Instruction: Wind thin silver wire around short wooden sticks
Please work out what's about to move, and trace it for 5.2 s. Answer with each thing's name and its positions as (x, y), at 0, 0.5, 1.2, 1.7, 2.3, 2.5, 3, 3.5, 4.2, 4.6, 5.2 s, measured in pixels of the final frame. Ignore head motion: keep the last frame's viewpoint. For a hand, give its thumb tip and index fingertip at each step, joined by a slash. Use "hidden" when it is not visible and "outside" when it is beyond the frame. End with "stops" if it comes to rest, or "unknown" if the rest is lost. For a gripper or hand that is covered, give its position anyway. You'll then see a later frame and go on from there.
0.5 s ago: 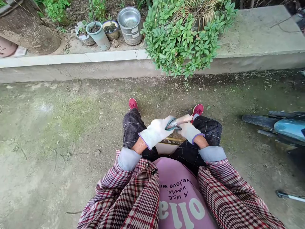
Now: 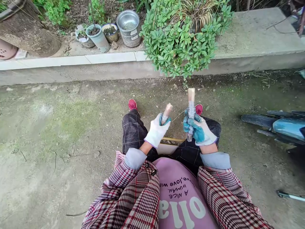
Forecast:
short wooden stick: (164, 118) (166, 121) (171, 124) (167, 122) (160, 120) (165, 123) (160, 121) (167, 123) (163, 119) (163, 120) (160, 122)
wooden stick with thick silver wire coil: (191, 114) (182, 123) (173, 133) (189, 115) (186, 125) (191, 114) (178, 142) (174, 131) (173, 129) (188, 135) (173, 143)
left hand: (169, 121)/(166, 121) (169, 126)/(167, 123) (168, 132)/(168, 126) (171, 129)/(167, 128) (164, 125)/(161, 125) (167, 130)/(164, 129) (161, 126)/(159, 124) (165, 130)/(163, 124) (165, 125)/(162, 123) (161, 122)/(160, 124) (162, 127)/(160, 125)

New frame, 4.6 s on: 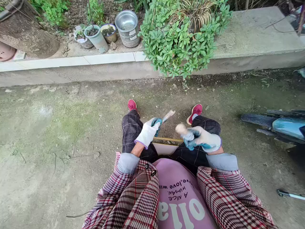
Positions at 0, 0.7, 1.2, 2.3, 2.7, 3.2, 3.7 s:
short wooden stick: (163, 120) (160, 122) (165, 125) (167, 122) (162, 112) (158, 96) (168, 92)
wooden stick with thick silver wire coil: (187, 135) (172, 144) (177, 125) (174, 119) (167, 123) (179, 100) (178, 93)
left hand: (161, 122)/(159, 125) (162, 127)/(160, 125) (166, 131)/(163, 124) (167, 128)/(166, 126) (164, 118)/(162, 117) (162, 99)/(164, 96) (170, 97)/(171, 97)
right hand: (187, 146)/(182, 139) (179, 148)/(181, 144) (178, 131)/(178, 127) (171, 124)/(168, 118) (169, 120)/(168, 121) (173, 91)/(172, 93) (175, 89)/(175, 91)

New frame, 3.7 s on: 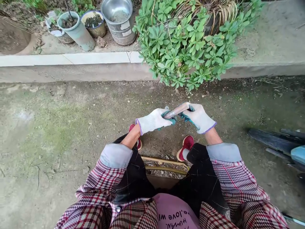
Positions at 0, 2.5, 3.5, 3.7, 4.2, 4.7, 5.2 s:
short wooden stick: (171, 114) (162, 105) (166, 108) (163, 101) (163, 104) (164, 108) (158, 101)
wooden stick with thick silver wire coil: (183, 116) (176, 125) (175, 119) (166, 122) (184, 128) (181, 123) (185, 110)
left hand: (173, 122)/(174, 121) (170, 111)/(169, 109) (169, 117)/(168, 116) (165, 108)/(163, 108) unknown
right hand: (180, 111)/(180, 112) (175, 115)/(177, 115) (175, 114)/(175, 115) (169, 121)/(169, 124) (172, 115)/(173, 123) (179, 109)/(171, 116) (179, 107)/(178, 105)

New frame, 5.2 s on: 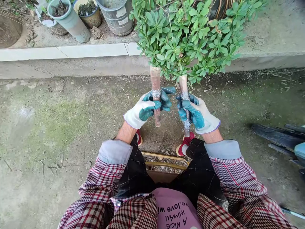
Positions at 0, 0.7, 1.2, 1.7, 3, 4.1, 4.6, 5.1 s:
short wooden stick: (156, 95) (160, 98) (166, 104) (149, 91) (147, 102) (149, 118) (150, 116) (148, 115)
wooden stick with thick silver wire coil: (185, 105) (189, 108) (193, 110) (186, 112) (179, 104) (173, 104) (170, 103) (171, 102)
left hand: (161, 105)/(163, 100) (163, 106)/(161, 106) (172, 118)/(166, 119) (163, 100)/(158, 100) (163, 103)/(160, 97) (164, 111)/(161, 104) (163, 102)/(157, 114) (161, 116)/(155, 121)
right hand: (179, 102)/(178, 100) (186, 104)/(183, 101) (196, 100)/(189, 100) (179, 115)/(180, 107) (175, 113)/(178, 103) (169, 119)/(171, 102) (166, 116)/(170, 98) (166, 110)/(169, 101)

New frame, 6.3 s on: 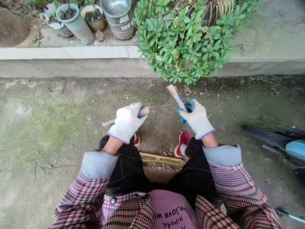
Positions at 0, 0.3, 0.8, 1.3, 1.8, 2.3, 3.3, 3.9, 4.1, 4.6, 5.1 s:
short wooden stick: (131, 117) (133, 141) (145, 159) (118, 164) (108, 183) (132, 212) (135, 220) outside (125, 225) (126, 214) (132, 219)
wooden stick with thick silver wire coil: (181, 104) (166, 121) (167, 151) (172, 152) (179, 149) (174, 155) (155, 225) outside outside outside outside
left hand: (146, 114)/(142, 115) (147, 146)/(143, 149) (170, 153)/(162, 155) (138, 152)/(137, 145) (109, 160)/(115, 150) (136, 201)/(143, 183) (143, 225)/(153, 177) outside/(158, 218) outside/(150, 197) outside/(143, 201) (133, 227)/(147, 206)
right hand: (176, 110)/(182, 106) (173, 117)/(172, 114) (166, 140)/(161, 126) (173, 140)/(175, 138) (184, 139)/(186, 137) (176, 146)/(179, 139) unknown

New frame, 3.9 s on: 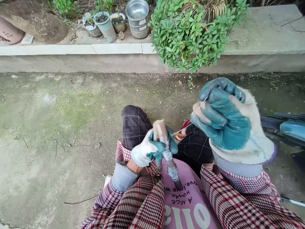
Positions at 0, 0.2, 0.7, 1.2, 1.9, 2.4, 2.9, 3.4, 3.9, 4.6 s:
short wooden stick: (158, 151) (150, 135) (149, 134) (153, 137) (151, 142) (135, 130) (80, 125) (101, 124) (149, 138) (144, 131)
wooden stick with thick silver wire coil: (168, 156) (159, 159) (160, 158) (165, 155) (162, 140) (166, 138) (175, 141) (179, 134) (176, 124) (171, 125)
left hand: (167, 149)/(170, 137) (155, 136)/(165, 128) (155, 135)/(159, 133) (156, 135)/(162, 135) (153, 136)/(158, 130) (139, 118)/(137, 116) (78, 108)/(72, 116) (116, 115)/(114, 111) (163, 136)/(160, 130) (159, 126)/(157, 129)
right hand: (204, 91)/(206, 101) (202, 89)/(199, 93) (174, 134)/(171, 127) (169, 135)/(166, 123) (163, 148)/(161, 136) (173, 143)/(170, 137) (193, 140)/(188, 138) (197, 135)/(190, 127) (198, 127)/(188, 122) (176, 138)/(175, 129)

